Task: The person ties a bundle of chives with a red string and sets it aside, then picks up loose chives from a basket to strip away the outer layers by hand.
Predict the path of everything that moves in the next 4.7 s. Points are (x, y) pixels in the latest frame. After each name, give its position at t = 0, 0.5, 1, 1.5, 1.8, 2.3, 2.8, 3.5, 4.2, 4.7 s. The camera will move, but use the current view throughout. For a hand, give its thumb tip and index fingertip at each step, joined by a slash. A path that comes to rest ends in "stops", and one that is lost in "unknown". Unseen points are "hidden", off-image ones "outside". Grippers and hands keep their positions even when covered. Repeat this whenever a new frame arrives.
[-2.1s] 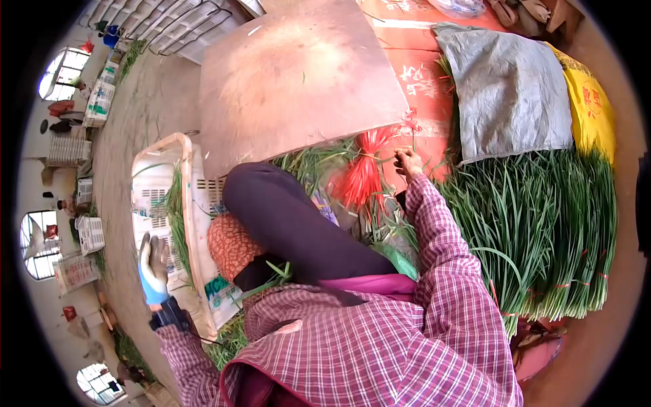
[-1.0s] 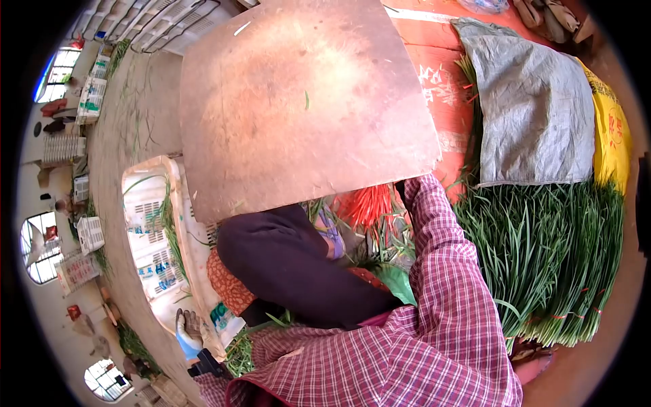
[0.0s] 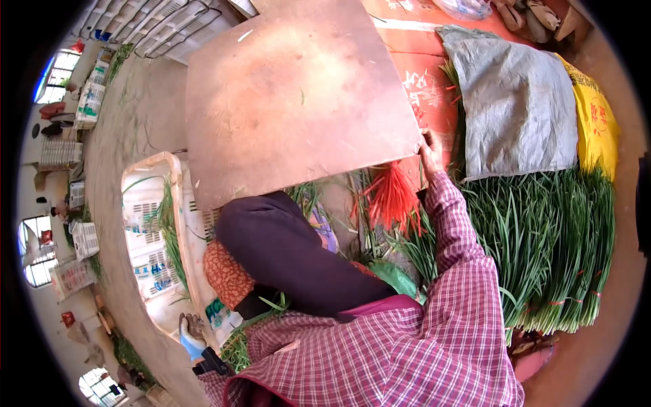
red string: hidden (426, 97) (278, 100) (276, 110) (247, 122) stops
bunch of unpeeled chives: hidden hidden (170, 271) (170, 271) (172, 253) (171, 285) (126, 361) (188, 403) outside outside
left hand: (182, 317)/(180, 309) (194, 334)/(191, 329) (197, 341)/(193, 338) (174, 252)/(165, 267) (189, 249)/(173, 259) (169, 280)/(169, 276) (121, 361)/(118, 349) (207, 406)/(200, 395) outside outside
right hand: (424, 126)/(422, 127) (426, 54)/(422, 55) (238, 73)/(245, 74) (223, 73)/(230, 53) (207, 113)/(208, 97) (155, 183)/(149, 177) (143, 356)/(126, 331) (205, 400)/(201, 392) (168, 393)/(169, 391) (163, 379)/(161, 374)

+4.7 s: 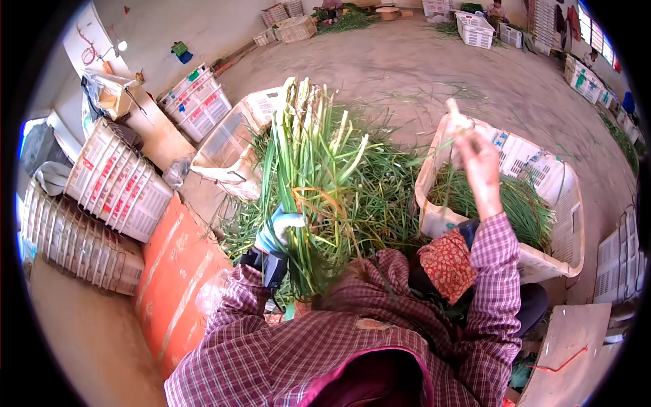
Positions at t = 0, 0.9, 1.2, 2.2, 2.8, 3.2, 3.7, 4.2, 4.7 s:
bunch of unpeeled chives: (307, 185) (316, 178) (319, 176) (310, 174) (304, 180) (314, 175) (311, 180) (322, 182) (317, 180)
left hand: (302, 218)/(313, 197) (319, 211)/(329, 194) (323, 208)/(332, 191) (312, 205)/(320, 191) (308, 210)/(315, 195) (316, 206)/(323, 193) (313, 211)/(319, 197) (320, 212)/(325, 202) (323, 209)/(329, 197)
right hand: (449, 141)/(449, 136) (381, 154)/(378, 147) (389, 146)/(381, 146) (396, 136)/(397, 121) (429, 131)/(428, 128) (379, 152)/(380, 156) (395, 154)/(399, 151) (433, 139)/(433, 138) (462, 110)/(454, 107)

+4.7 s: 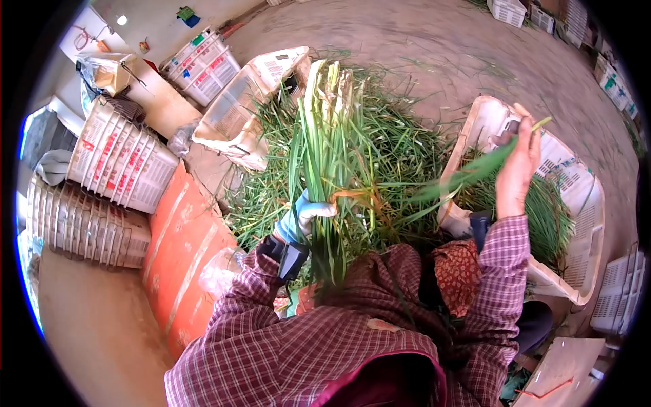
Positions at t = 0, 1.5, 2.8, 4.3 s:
bunch of unpeeled chives: (328, 173) (337, 178) (345, 184) (343, 160)
small bunch of peeled chives: (483, 166) (436, 182) (429, 182) (406, 183)
left hand: (334, 209)/(341, 192) (332, 221)/(348, 209) (328, 224)/(357, 211) (351, 204)/(362, 183)
right hand: (517, 114)/(507, 106) (412, 123)/(410, 119) (403, 121)/(400, 125) (360, 137)/(391, 120)

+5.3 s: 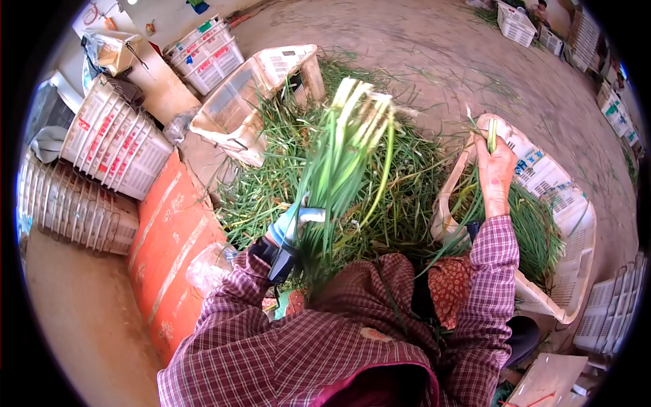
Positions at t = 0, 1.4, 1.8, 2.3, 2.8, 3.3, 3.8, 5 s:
bunch of unpeeled chives: (336, 181) (335, 179) (328, 179) (350, 181) (342, 188) (346, 188) (349, 192) (339, 179)
small bunch of peeled chives: (482, 193) (421, 197) (487, 182) (412, 193) (451, 200) (414, 206) (415, 206) (410, 221)
left hand: (327, 214)/(336, 193) (329, 207)/(350, 205) (324, 204)/(342, 196) (345, 208)/(361, 199) (330, 214)/(343, 199) (337, 207)/(366, 203) (346, 220)/(357, 215) (349, 211)/(351, 191)
right hand: (473, 133)/(477, 130) (403, 143)/(400, 144) (515, 113)/(505, 104) (385, 145)/(386, 147) (433, 147)/(432, 142) (382, 162)/(383, 156) (416, 147)/(411, 149) (375, 185)/(380, 187)

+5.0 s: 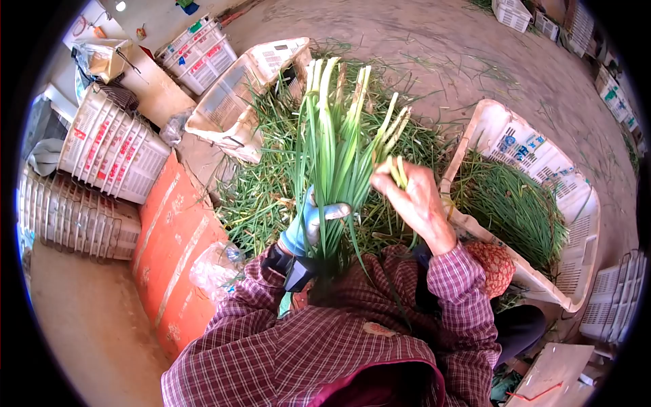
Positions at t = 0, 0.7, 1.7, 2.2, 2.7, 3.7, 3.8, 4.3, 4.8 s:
bunch of unpeeled chives: (338, 173) (342, 175) (314, 178) (343, 178) (345, 181) (336, 183) (338, 187) (306, 187) (311, 190)
small bunch of peeled chives: (412, 214) (421, 199) (427, 191) (403, 198) (409, 191) (409, 197) (418, 192) (473, 183) (466, 171)
left hand: (350, 206)/(350, 185) (357, 211)/(354, 182) (318, 204)/(332, 197) (352, 210)/(359, 203) (350, 207)/(356, 201) (342, 219)/(343, 208) (339, 221)/(341, 209) (312, 219)/(317, 208) (314, 218)/(321, 210)
right hand: (375, 178)/(380, 180) (392, 149)/(397, 147) (395, 139)/(400, 136) (381, 144)/(384, 145) (405, 131)/(404, 141) (389, 139)/(387, 151) (408, 131)/(403, 143) (478, 117)/(475, 125) (504, 92)/(490, 95)

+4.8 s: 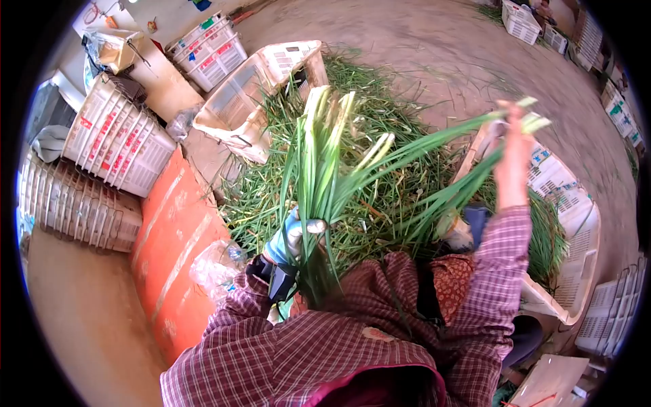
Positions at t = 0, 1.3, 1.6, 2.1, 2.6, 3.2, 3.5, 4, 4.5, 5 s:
bunch of unpeeled chives: (319, 193) (335, 184) (338, 186) (366, 178) (361, 205) (266, 203) (256, 200) (299, 198) (320, 200) (323, 197)
small bunch of peeled chives: (473, 181) (391, 199) (393, 213) (435, 215) (434, 230) (477, 199) (451, 189) (436, 174) (384, 208) (388, 215)
left hand: (321, 221)/(328, 214) (335, 213)/(350, 203) (337, 215)/(354, 203) (362, 212)/(381, 204) (365, 236)/(370, 221) (272, 228)/(277, 213) (268, 221)/(271, 204) (307, 221)/(313, 210) (328, 231)/(331, 209) (336, 217)/(345, 211)
right hand: (514, 105)/(500, 108) (373, 140)/(372, 138) (376, 171)/(373, 158) (407, 170)/(407, 162) (419, 176)/(421, 169) (505, 135)/(505, 134) (417, 141)/(420, 144) (475, 108)/(462, 109) (343, 158)/(346, 148) (357, 163)/(356, 161)

